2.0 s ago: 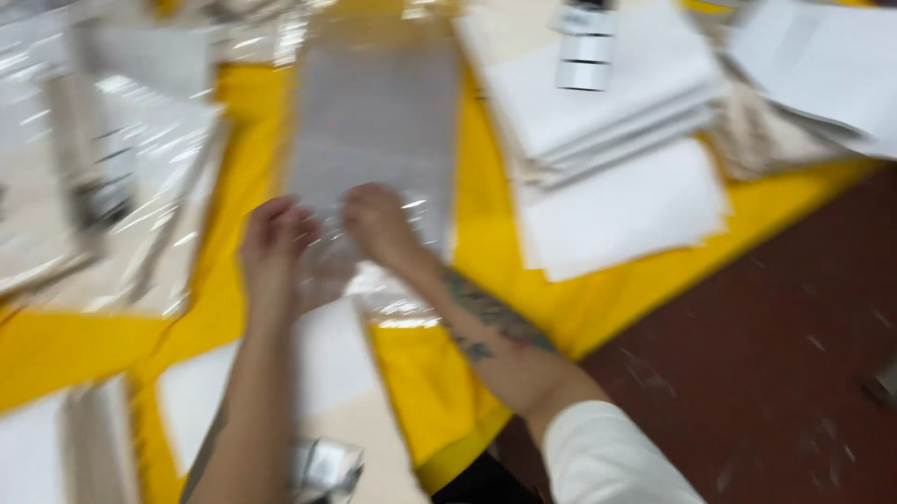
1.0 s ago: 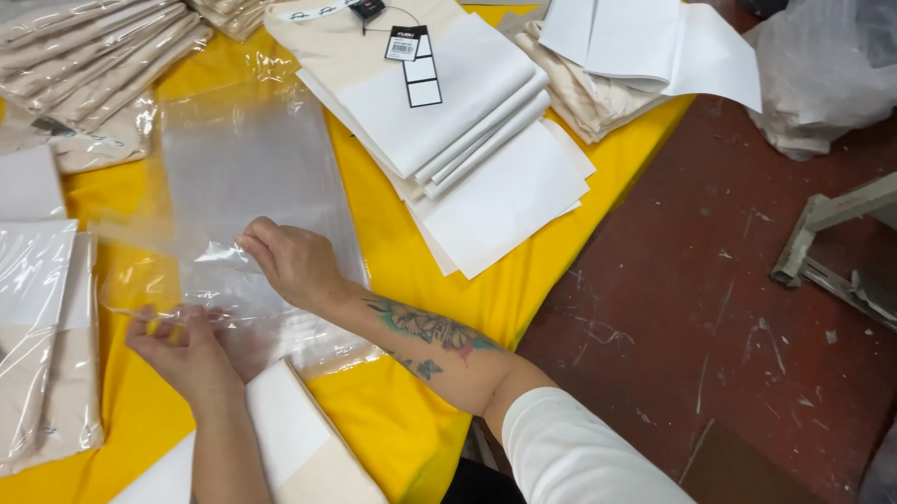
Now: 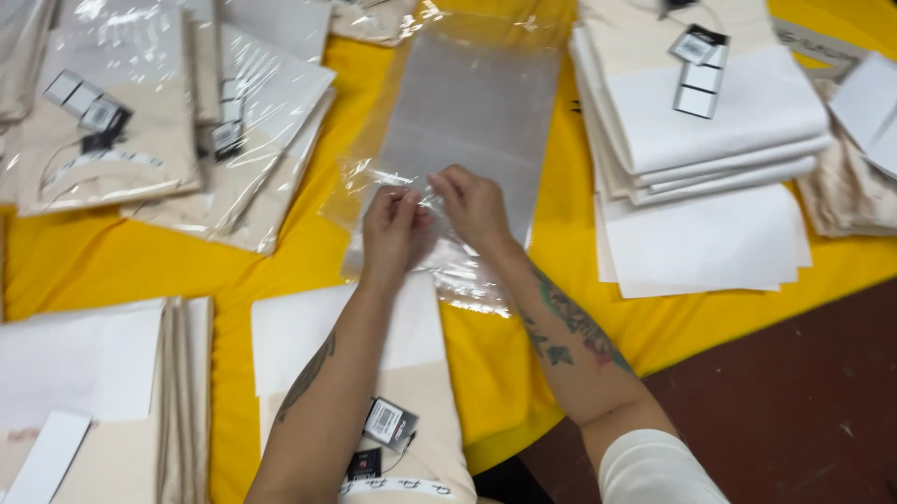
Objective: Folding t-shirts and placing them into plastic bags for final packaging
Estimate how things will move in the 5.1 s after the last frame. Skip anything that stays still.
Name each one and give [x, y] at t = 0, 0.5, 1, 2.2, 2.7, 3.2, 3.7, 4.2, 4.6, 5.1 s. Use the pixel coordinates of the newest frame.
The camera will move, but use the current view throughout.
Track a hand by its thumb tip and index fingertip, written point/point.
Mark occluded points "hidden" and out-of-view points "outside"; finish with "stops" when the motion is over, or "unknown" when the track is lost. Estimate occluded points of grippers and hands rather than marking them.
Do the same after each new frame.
clear plastic bag: [448, 147] [447, 146] [451, 144] [446, 155] [443, 149] [440, 150] [445, 156] [448, 154] [435, 152] [416, 180]
left hand: [410, 192]/[410, 194] [401, 184]/[407, 178] [381, 189]/[354, 180] [415, 197]/[423, 204] [379, 179]/[401, 170] [392, 190]/[397, 189] [412, 189]/[395, 180] [396, 200]/[391, 202] [384, 207]/[370, 187] [311, 292]/[300, 284]
right hand: [433, 177]/[437, 189] [427, 199]/[427, 195] [463, 160]/[471, 184] [453, 178]/[449, 187] [424, 206]/[424, 189] [382, 258]/[397, 168] [440, 174]/[418, 176] [469, 155]/[437, 156] [422, 232]/[406, 190] [407, 236]/[407, 233]

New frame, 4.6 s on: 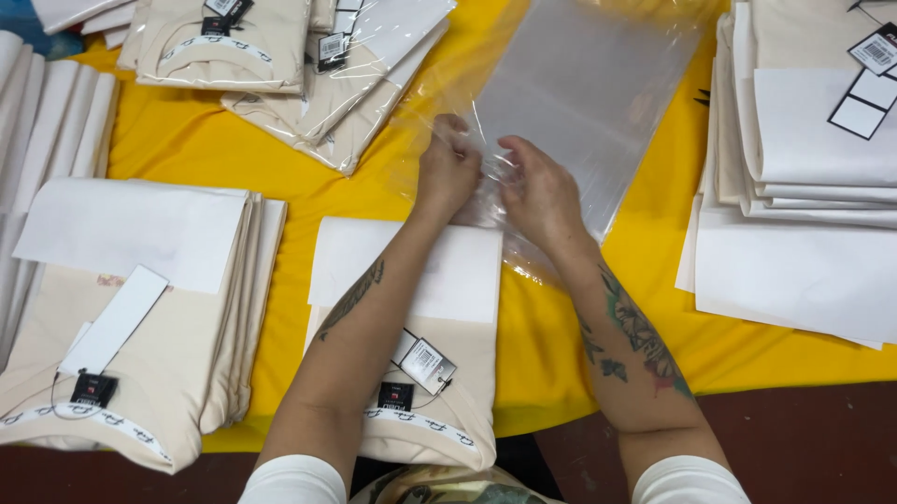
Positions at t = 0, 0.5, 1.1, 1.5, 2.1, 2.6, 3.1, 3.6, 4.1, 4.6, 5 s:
clear plastic bag: [540, 105] [516, 128] [500, 171] [479, 184] [460, 202] [426, 207] [415, 209] [425, 207] [425, 210] [428, 212] [432, 209]
folded cream t-shirt with tags and paper: [404, 336] [406, 344] [398, 401] [401, 409] [413, 384] [398, 384] [397, 391] [400, 383] stops
left hand: [471, 152]/[462, 128] [384, 217]/[374, 209] [370, 294]/[363, 272] [387, 255]/[348, 204] [328, 285]/[344, 272] [298, 298]/[310, 287] [296, 289]/[307, 285] [303, 284]/[309, 276] [300, 284]/[302, 273] [304, 274]/[307, 264] [311, 268]/[315, 262]
right hand: [505, 185]/[501, 138] [491, 184]/[491, 182] [469, 267]/[465, 252] [479, 316]/[474, 283] [505, 321]/[503, 312] [477, 341]/[478, 330] [458, 359]/[493, 294] [472, 338]/[492, 324] [472, 342]/[492, 324] [470, 351]/[492, 329] [490, 342]/[504, 321]

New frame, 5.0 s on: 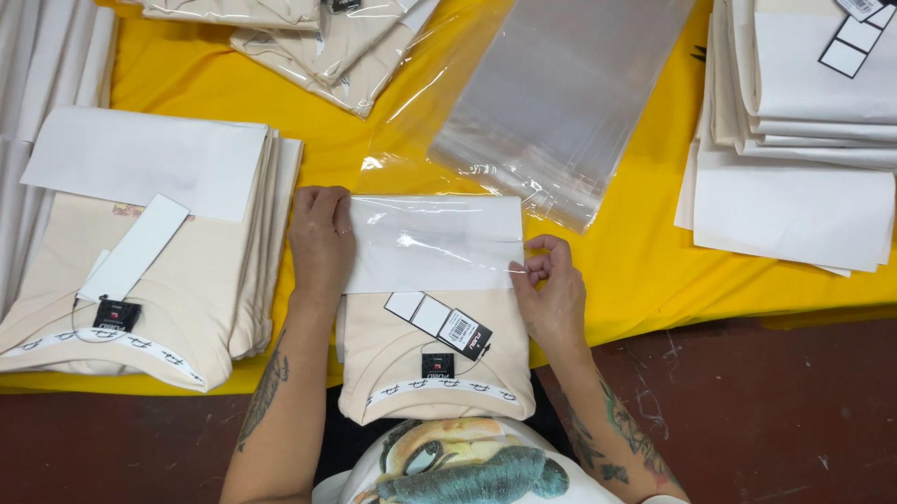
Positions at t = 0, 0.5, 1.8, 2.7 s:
clear plastic bag: [462, 137] [476, 129] [487, 146] [508, 122]
folded cream t-shirt with tags and paper: [435, 305] [434, 306] [431, 312] [448, 281]
left hand: [338, 199]/[341, 194] [337, 207]/[341, 205] [324, 232]/[329, 229] [339, 220]/[354, 202]
right hand: [517, 267]/[530, 247] [515, 258]/[553, 215] [502, 247]/[494, 242] [521, 216]/[515, 212]

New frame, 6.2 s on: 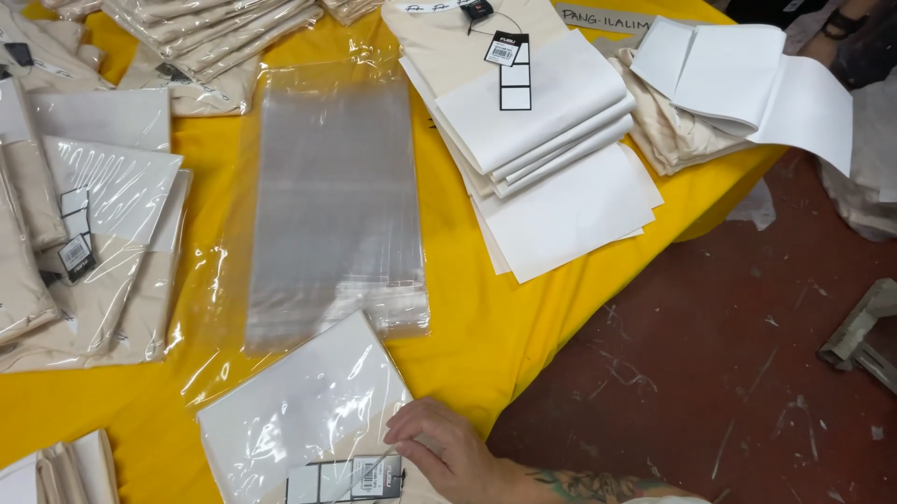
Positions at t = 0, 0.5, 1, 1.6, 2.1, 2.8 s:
clear plastic bag: [301, 287] [304, 284] [301, 283] [311, 265] [308, 264] [305, 280]
folded cream t-shirt with tags and paper: [315, 437] [308, 406] [315, 412] [319, 394] [317, 392] [315, 415]
right hand: [397, 441]/[392, 444] [368, 407]/[366, 403] [369, 419]/[373, 416] [377, 414]/[383, 414] [373, 417]/[379, 413] [370, 422]/[382, 422]

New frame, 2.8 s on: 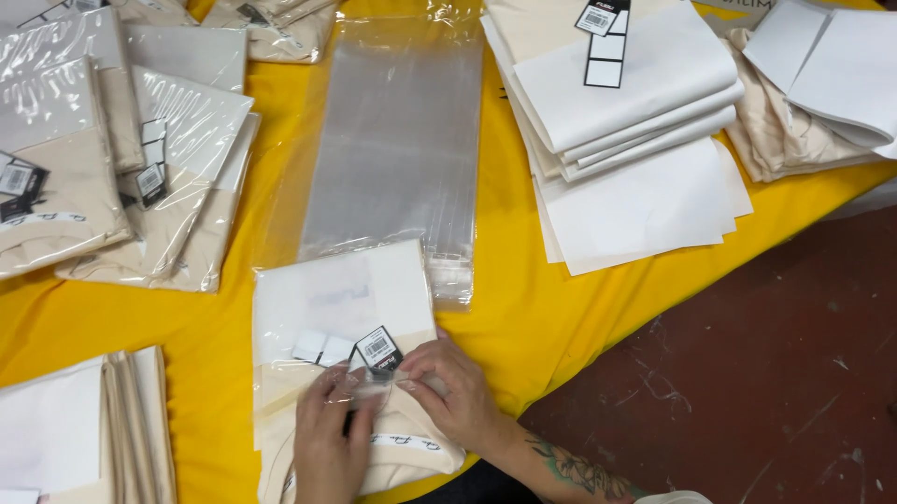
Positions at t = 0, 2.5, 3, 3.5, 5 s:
clear plastic bag: [357, 231] [363, 237] [355, 243] [337, 260] [337, 306]
right hand: [402, 380]/[413, 383] [366, 406]/[368, 393] [362, 402]/[356, 384] [355, 397]/[330, 369] [339, 328]/[332, 315]

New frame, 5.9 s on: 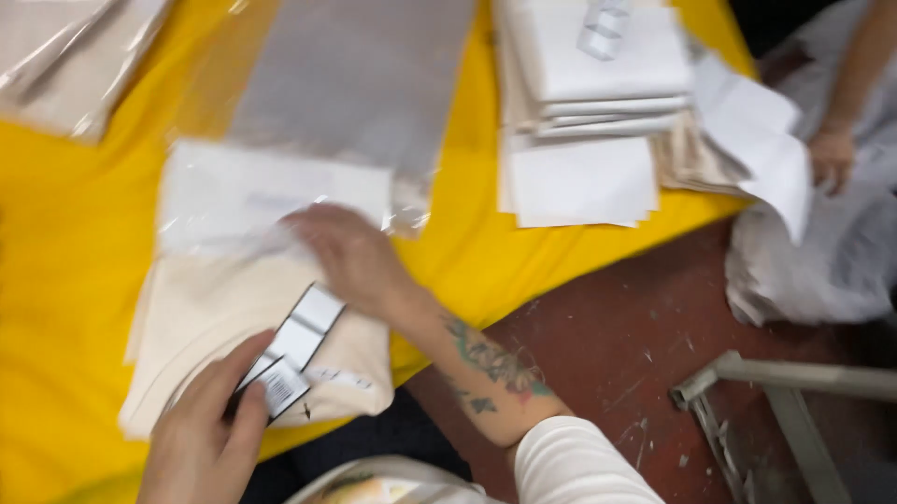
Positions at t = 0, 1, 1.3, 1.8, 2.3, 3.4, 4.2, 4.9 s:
clear plastic bag: [301, 119] [306, 147] [301, 155] [303, 186] [305, 146] [319, 180] [255, 230] [271, 215]
folded cream t-shirt with tags and paper: [269, 280] [282, 267] [274, 276] [285, 252] [317, 145] [324, 154] [253, 201] [269, 191]
left hand: [254, 378]/[262, 322] [300, 345]/[262, 295] [277, 397]/[294, 359] [280, 348]/[286, 307] [276, 259]/[256, 233] [299, 214]/[276, 181] [195, 305]/[175, 273] [223, 272]/[196, 236]
right hand: [314, 224]/[293, 213] [288, 311]/[266, 282] [287, 326]/[266, 302] [260, 397]/[231, 378] [161, 444]/[167, 423] [325, 366]/[325, 391] [290, 317]/[255, 281] [182, 236]/[190, 243]

